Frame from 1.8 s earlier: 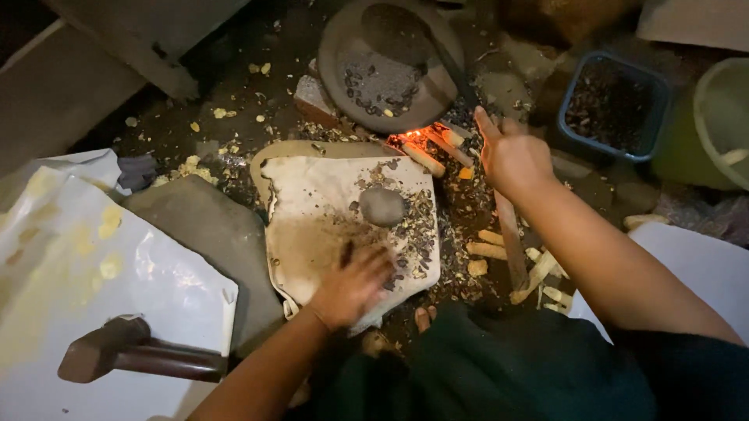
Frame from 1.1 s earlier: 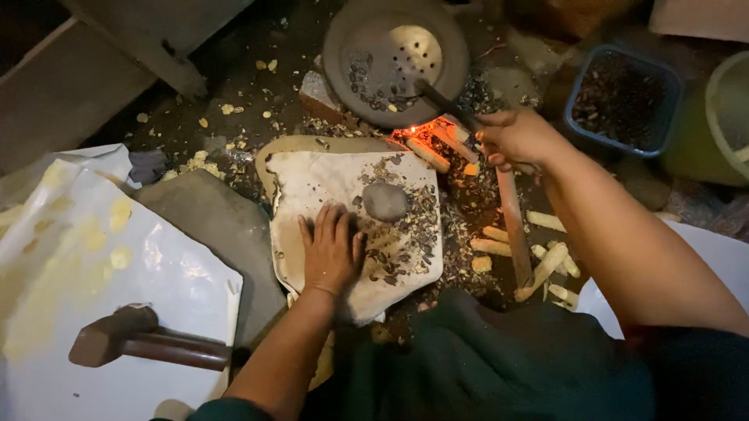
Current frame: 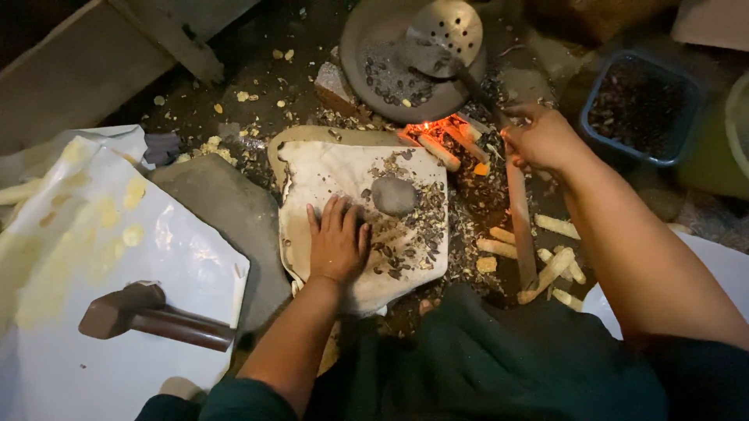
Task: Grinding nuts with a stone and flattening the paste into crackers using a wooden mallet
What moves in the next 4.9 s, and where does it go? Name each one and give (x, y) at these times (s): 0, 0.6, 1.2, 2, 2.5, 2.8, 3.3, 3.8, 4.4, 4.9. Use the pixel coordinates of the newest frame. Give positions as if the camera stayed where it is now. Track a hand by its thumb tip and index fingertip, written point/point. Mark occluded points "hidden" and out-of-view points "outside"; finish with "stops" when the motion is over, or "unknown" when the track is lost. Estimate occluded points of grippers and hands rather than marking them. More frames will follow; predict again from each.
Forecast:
perforated metal ladle: (459, 68) (422, 87) (438, 79) (425, 87) (431, 80) (426, 84) (386, 133) (481, 46) (448, 46) (430, 74)
handful of roasted nuts with yellow kernels: hidden hidden hidden (414, 73) (415, 71) (410, 74) hidden hidden hidden (351, 211)
left hand: (369, 226)/(358, 207) (368, 226)/(358, 206) (369, 225)/(358, 207) (366, 226)/(356, 206) (366, 227)/(355, 208) (362, 223)/(336, 193) (352, 213)/(326, 184) (349, 215)/(347, 203) (350, 220)/(348, 206) (358, 218)/(350, 213)
right hand: (506, 131)/(504, 121) (499, 136)/(499, 121) (505, 138)/(506, 120) (504, 142)/(505, 130) (503, 141)/(505, 128) (512, 153)/(511, 129) (511, 199)/(505, 160) (538, 102)/(544, 78) (501, 140)/(499, 109) (452, 154)/(457, 135)

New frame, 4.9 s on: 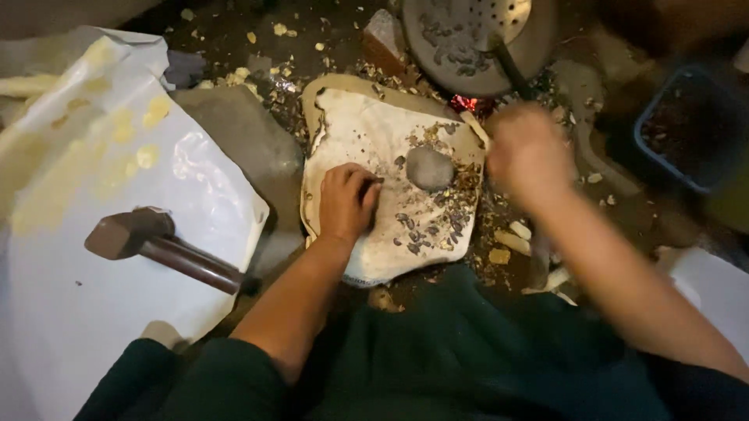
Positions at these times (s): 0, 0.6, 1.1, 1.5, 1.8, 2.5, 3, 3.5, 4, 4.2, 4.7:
round grey stone: (428, 168) (400, 173) (398, 175) (389, 168) (388, 164) (371, 176) (382, 181) (377, 173) (376, 169) (378, 168) (375, 182)
handful of roasted nuts with yellow kernels: (374, 180) (339, 188) (335, 189) (324, 194) (324, 189) (318, 187) (324, 195) (320, 187) (328, 194) (329, 206) (329, 206)
left hand: (381, 189)/(373, 182) (360, 191)/(362, 182) (367, 190)/(362, 185) (360, 197)/(354, 180) (361, 196)/(359, 185) (355, 194)/(350, 176) (361, 191)/(355, 185) (346, 193)/(348, 175) (355, 184)/(351, 177) (355, 192)/(336, 167) (381, 216)/(332, 170)
right hand: (501, 139)/(509, 118) (405, 190)/(403, 158) (399, 189)/(405, 166) (390, 188)/(388, 157) (391, 178)/(391, 148) (376, 187)/(369, 158) (384, 195)/(383, 166) (381, 185)/(376, 155) (377, 180)/(381, 156) (375, 183)/(380, 159) (377, 199)/(377, 170)

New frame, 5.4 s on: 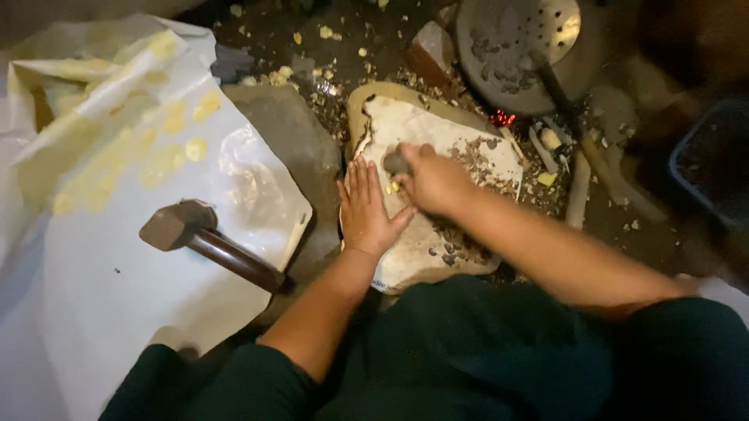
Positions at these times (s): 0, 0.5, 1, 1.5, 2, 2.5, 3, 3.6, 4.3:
round grey stone: (397, 163) (437, 147) (435, 134) stops
brown square-headed mallet: (199, 237) (199, 237) (199, 237) (199, 237) (199, 237) (199, 237) (199, 237) (169, 154) (127, 159)
handful of roasted nuts with yellow kernels: (392, 186) (392, 186) (392, 186) (434, 184) (435, 184) (401, 200) outside outside hidden
left hand: (414, 211)/(372, 162) (387, 177)/(386, 161) (388, 169)/(391, 155) (395, 195)/(397, 187) (400, 183)/(408, 175) (391, 160)/(403, 164) (55, 166)/(82, 159) (178, 183)/(171, 176) (116, 239)/(104, 231)
right hand: (403, 178)/(402, 151) (441, 175)/(441, 156) (439, 197)/(438, 184) (447, 174)/(447, 184) (422, 196)/(424, 186) (423, 180)/(425, 165) (236, 250)/(242, 218) (174, 186)/(200, 166) (133, 193)/(164, 168)

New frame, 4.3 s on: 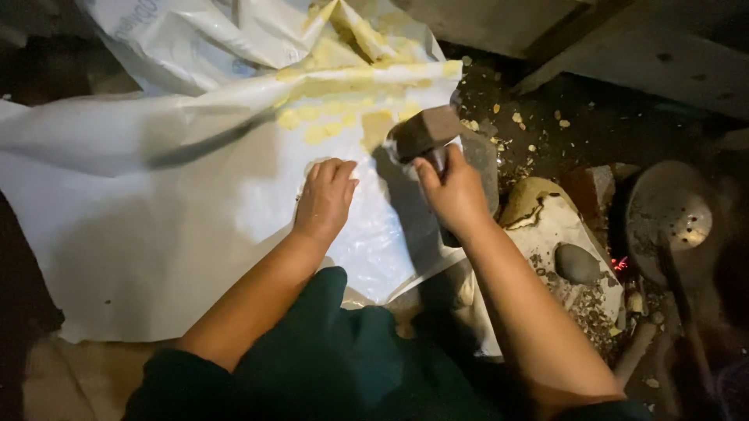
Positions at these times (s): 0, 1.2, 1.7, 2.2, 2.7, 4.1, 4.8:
brown square-headed mallet: (431, 145) (401, 155) (418, 137) (374, 166) (361, 159) (341, 168) (383, 209)
handful of roasted nuts with yellow kernels: hidden hidden (345, 178) (324, 168) hidden (388, 155) (388, 155)
left hand: (358, 182)/(358, 171) (338, 179)/(338, 172) (344, 187)/(341, 175) (323, 174)/(320, 169) (312, 171)/(312, 159) (287, 179)/(293, 160) (291, 175)/(300, 164)
right hand: (412, 168)/(434, 164) (387, 182)/(414, 171) (401, 174)/(422, 174) (367, 187)/(389, 187) (362, 177)/(385, 172) (346, 187)/(367, 178) (380, 228)/(401, 210)

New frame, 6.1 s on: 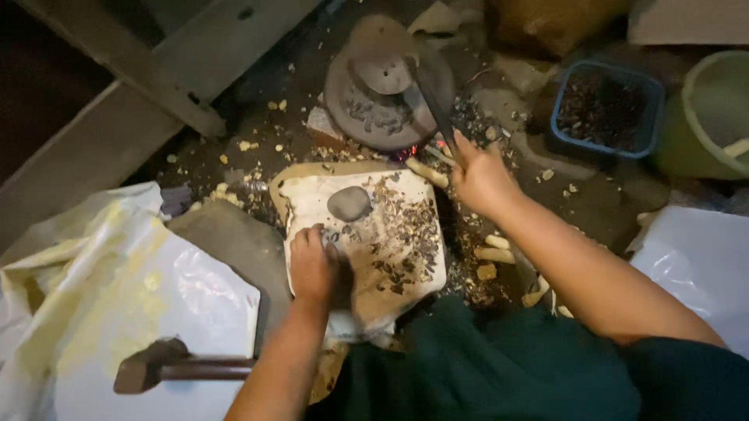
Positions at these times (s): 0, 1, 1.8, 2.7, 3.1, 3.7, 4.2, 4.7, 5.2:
perforated metal ladle: (412, 72) (414, 113) (435, 96) (410, 111) (402, 120) (402, 119) (406, 129) (401, 123) (358, 188)
handful of dark roasted nuts: hidden hidden hidden hidden hidden (388, 109) (386, 117) (387, 113) (336, 201)
left hand: (328, 245)/(323, 225) (362, 273)/(354, 265) (359, 277)/(352, 267) (360, 276)/(353, 267) (354, 268)/(339, 248) (393, 280)/(392, 270) (358, 255)/(357, 244) (345, 244)/(326, 224) (355, 247)/(296, 221)
right hand: (460, 169)/(457, 135) (459, 163)/(462, 152) (472, 158)/(477, 147) (452, 177)/(455, 159) (464, 173)/(462, 157) (463, 169)/(461, 151) (464, 175)/(463, 157) (469, 176)/(469, 158) (479, 241)/(463, 216)

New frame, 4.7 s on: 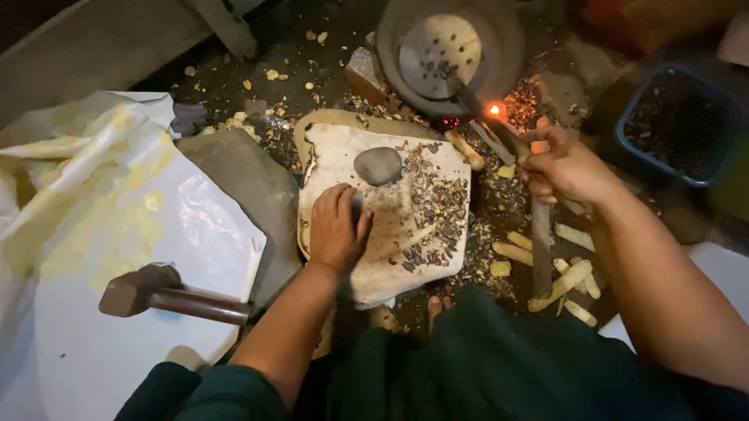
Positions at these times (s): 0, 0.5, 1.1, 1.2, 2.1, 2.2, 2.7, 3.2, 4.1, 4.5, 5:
perforated metal ladle: (454, 84) (396, 154) (450, 56) stops
round grey stone: (377, 165) (377, 165) (377, 165) (377, 165) (377, 204) (388, 190) (393, 188) (382, 194) (356, 189) (364, 183) (388, 189)
handful of dark roasted nuts: (442, 70) (365, 168) (356, 217) (360, 216) (342, 206) (340, 199) (327, 211) (337, 209) (327, 217) (352, 210) (352, 210)
left hand: (371, 212)/(354, 188) (380, 216)/(321, 179) (373, 219)/(370, 210) (374, 219)/(370, 211) (360, 208)/(362, 198) (360, 206)/(359, 198) (353, 216)/(346, 200) (354, 214)/(359, 203) (361, 218)/(341, 200) (350, 215)/(350, 204) (360, 201)/(361, 195)
right hand: (525, 159)/(526, 137) (529, 235)/(514, 203) (481, 134)/(491, 118) (442, 148)/(445, 125) (388, 217)/(381, 189) (393, 205)/(396, 178) (395, 201)/(406, 176) (390, 207)/(389, 181) (367, 203)/(361, 174) (373, 198)/(371, 173) (400, 204)/(398, 175)

